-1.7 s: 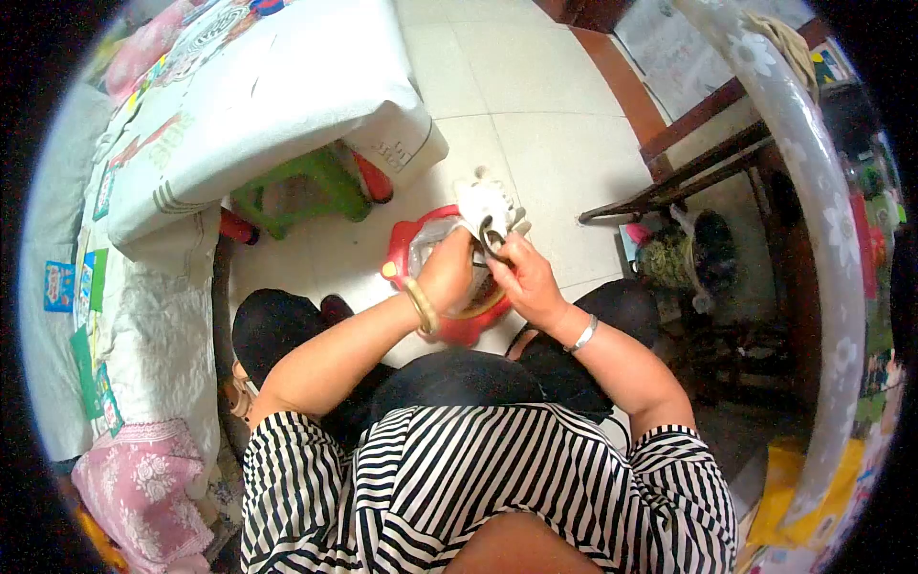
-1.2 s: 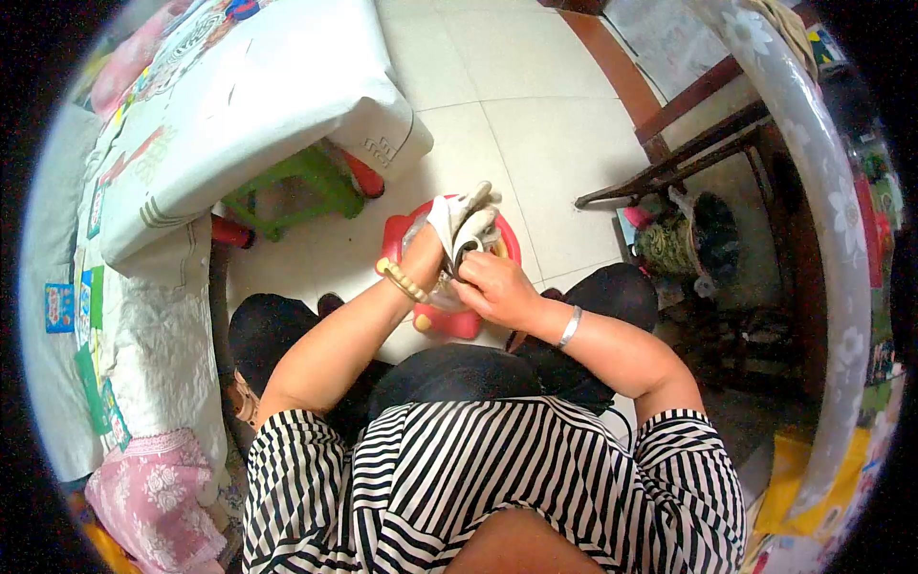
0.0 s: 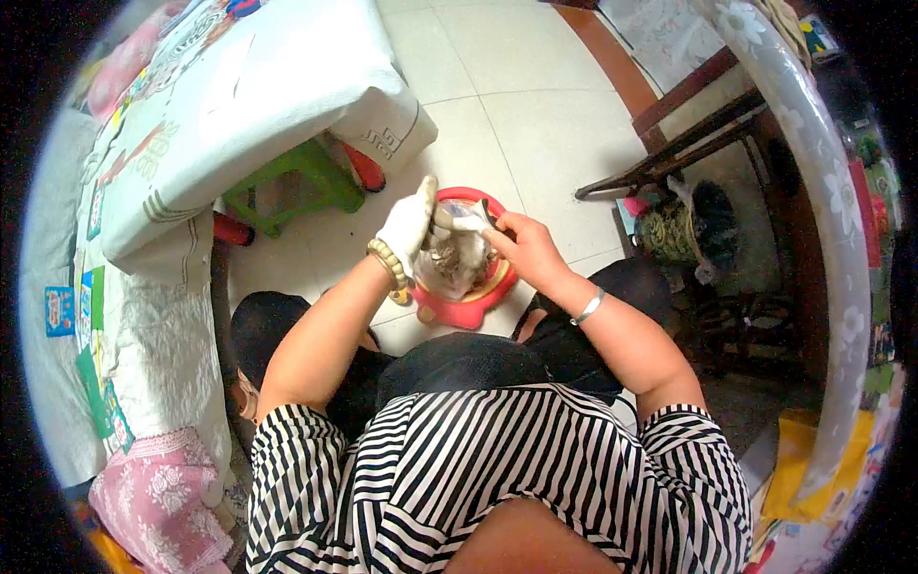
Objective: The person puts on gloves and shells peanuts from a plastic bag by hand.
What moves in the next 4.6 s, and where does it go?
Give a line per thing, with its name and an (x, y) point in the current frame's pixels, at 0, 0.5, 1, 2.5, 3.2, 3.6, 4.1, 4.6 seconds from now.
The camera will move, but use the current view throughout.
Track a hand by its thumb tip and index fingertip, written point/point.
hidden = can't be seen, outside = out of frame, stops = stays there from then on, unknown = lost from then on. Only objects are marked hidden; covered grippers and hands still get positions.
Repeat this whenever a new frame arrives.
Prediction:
left hand: (436, 182)/(455, 217) (474, 221)/(475, 220) (486, 229)/(489, 237) (493, 258)/(491, 244) (495, 256)/(497, 259) (504, 270)/(498, 252) (530, 281)/(524, 271) (414, 240)/(399, 238)
right hand: (486, 240)/(498, 240) (496, 238)/(492, 237) (496, 248)/(485, 259) (471, 268)/(469, 247) (483, 267)/(489, 261) (472, 274)/(480, 272) (486, 237)/(472, 246) (502, 233)/(501, 244)

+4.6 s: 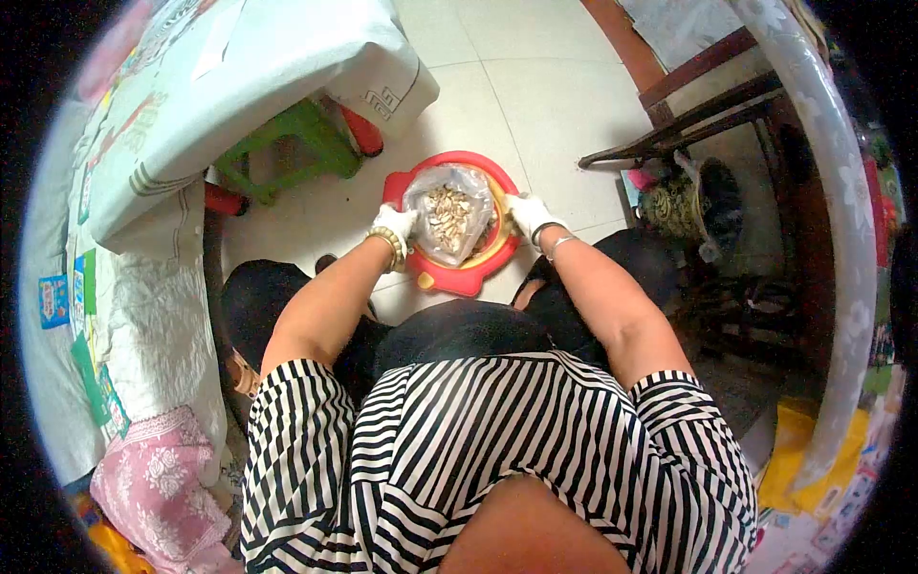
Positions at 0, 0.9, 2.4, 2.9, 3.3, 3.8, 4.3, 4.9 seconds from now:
clear plastic bag of peanut shells: (448, 212) (454, 197) (410, 175) (409, 168) (422, 175) (438, 180) (466, 190) (483, 211)
left hand: (412, 204)/(398, 202) (448, 192)/(448, 184) (400, 163)/(401, 159) (396, 160)/(397, 153) (409, 164)/(415, 153) (427, 173)/(429, 166) (462, 177)/(461, 173) (478, 225)/(476, 213)
right hand: (505, 197)/(502, 209) (471, 181)/(463, 175) (437, 226)/(429, 207) (470, 239)/(462, 226) (490, 250)/(486, 237) (466, 244)/(463, 232) (486, 256)/(484, 246) (508, 201)/(501, 209)

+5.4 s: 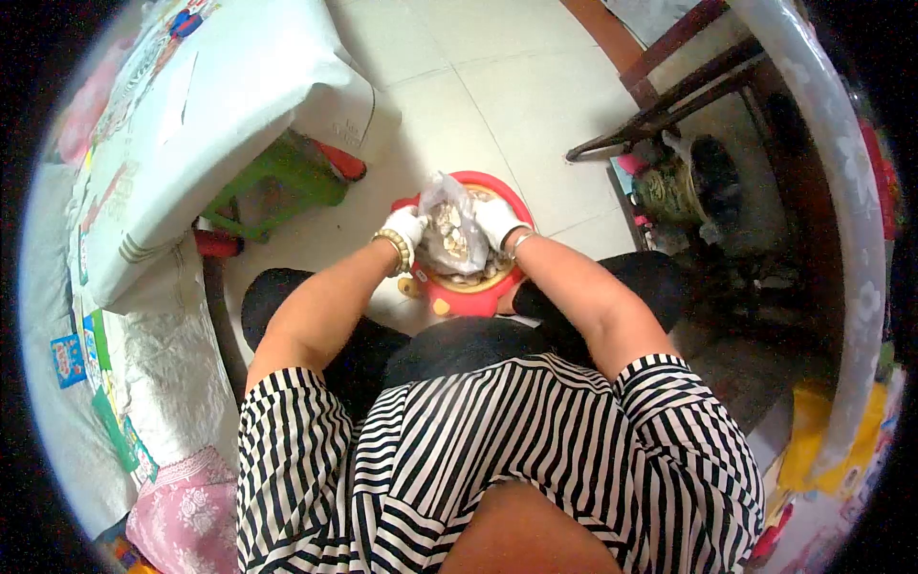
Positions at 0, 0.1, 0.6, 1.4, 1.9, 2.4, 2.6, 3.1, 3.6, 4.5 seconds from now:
left hand: (426, 219)/(425, 217) (420, 214)/(422, 211) (412, 207)/(415, 209) (411, 211)/(414, 219) (430, 208)/(410, 182) (436, 226)/(422, 196) (423, 213)/(422, 192) (415, 211)/(413, 194) (414, 206)/(413, 189) (417, 219)/(415, 194)
right hand: (466, 201)/(467, 197) (475, 191)/(477, 193) (490, 188)/(482, 187) (497, 182)/(489, 184) (502, 179)/(509, 164) (476, 207)/(484, 187) (472, 181)/(471, 169) (498, 160)/(502, 156) (522, 252)/(518, 253) (494, 251)/(498, 250)

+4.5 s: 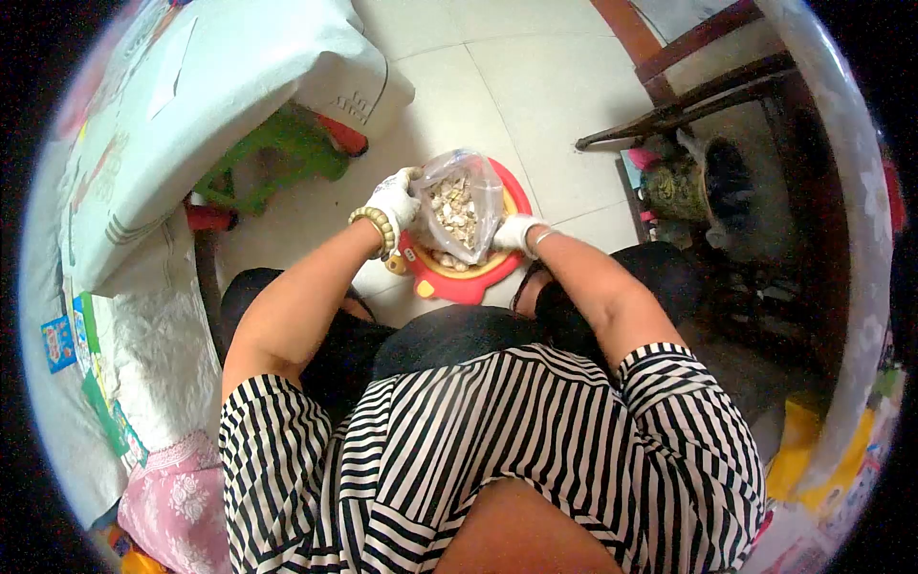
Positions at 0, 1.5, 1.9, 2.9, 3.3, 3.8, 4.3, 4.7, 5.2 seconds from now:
peanut in its shell: hidden (465, 202) (453, 196) (456, 196) (449, 193) (441, 201) (449, 194) stops
left hand: (417, 202)/(417, 176) (471, 215)/(468, 196) (453, 199)/(466, 206) (449, 197)/(462, 204) (435, 188)/(458, 195) (441, 205)/(452, 199) (442, 197)/(441, 189) (442, 190)/(451, 190) (448, 194)/(454, 193)
right hand: (495, 239)/(499, 237) (472, 191)/(456, 204) (457, 199)/(456, 199) (461, 204)/(459, 191) (469, 185)/(452, 185) (447, 203)/(442, 205) (452, 198)/(446, 199) (458, 202)/(451, 195) (457, 198)/(449, 190)

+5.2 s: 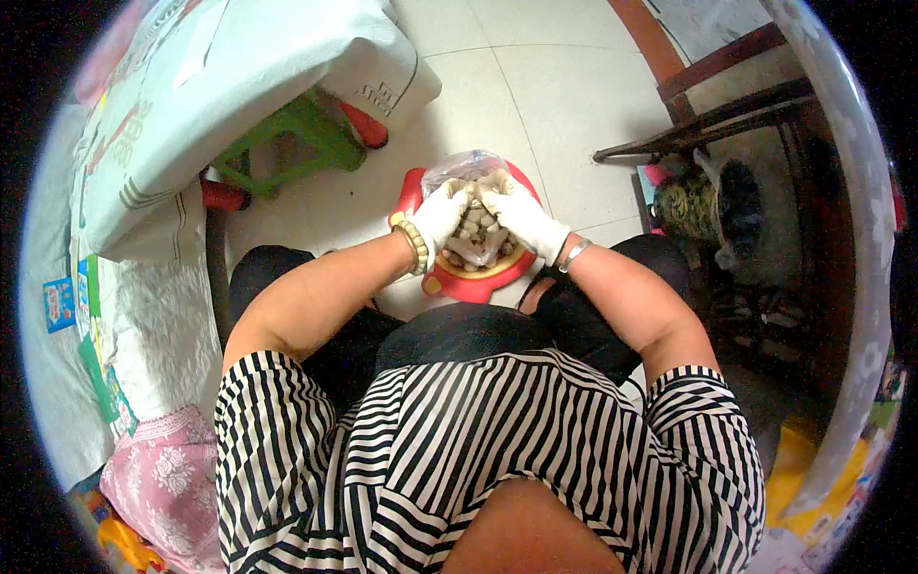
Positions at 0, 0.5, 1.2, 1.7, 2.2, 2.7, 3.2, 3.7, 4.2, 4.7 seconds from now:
left hand: (474, 189)/(478, 189) (471, 186)/(476, 192) (465, 188)/(467, 187) (464, 184)/(469, 186) (463, 182)/(467, 179) (459, 179)/(466, 178) (468, 188)/(472, 186) (464, 180)/(467, 176) (464, 176)/(469, 177) (457, 179)/(454, 175)
right hand: (482, 193)/(474, 186) (481, 192)/(473, 186) (484, 190)/(472, 190) (490, 186)/(477, 186) (486, 189)/(475, 184) (494, 173)/(472, 185) (478, 192)/(472, 193) (485, 180)/(470, 181) (479, 180)/(465, 187) (474, 184)/(466, 182)

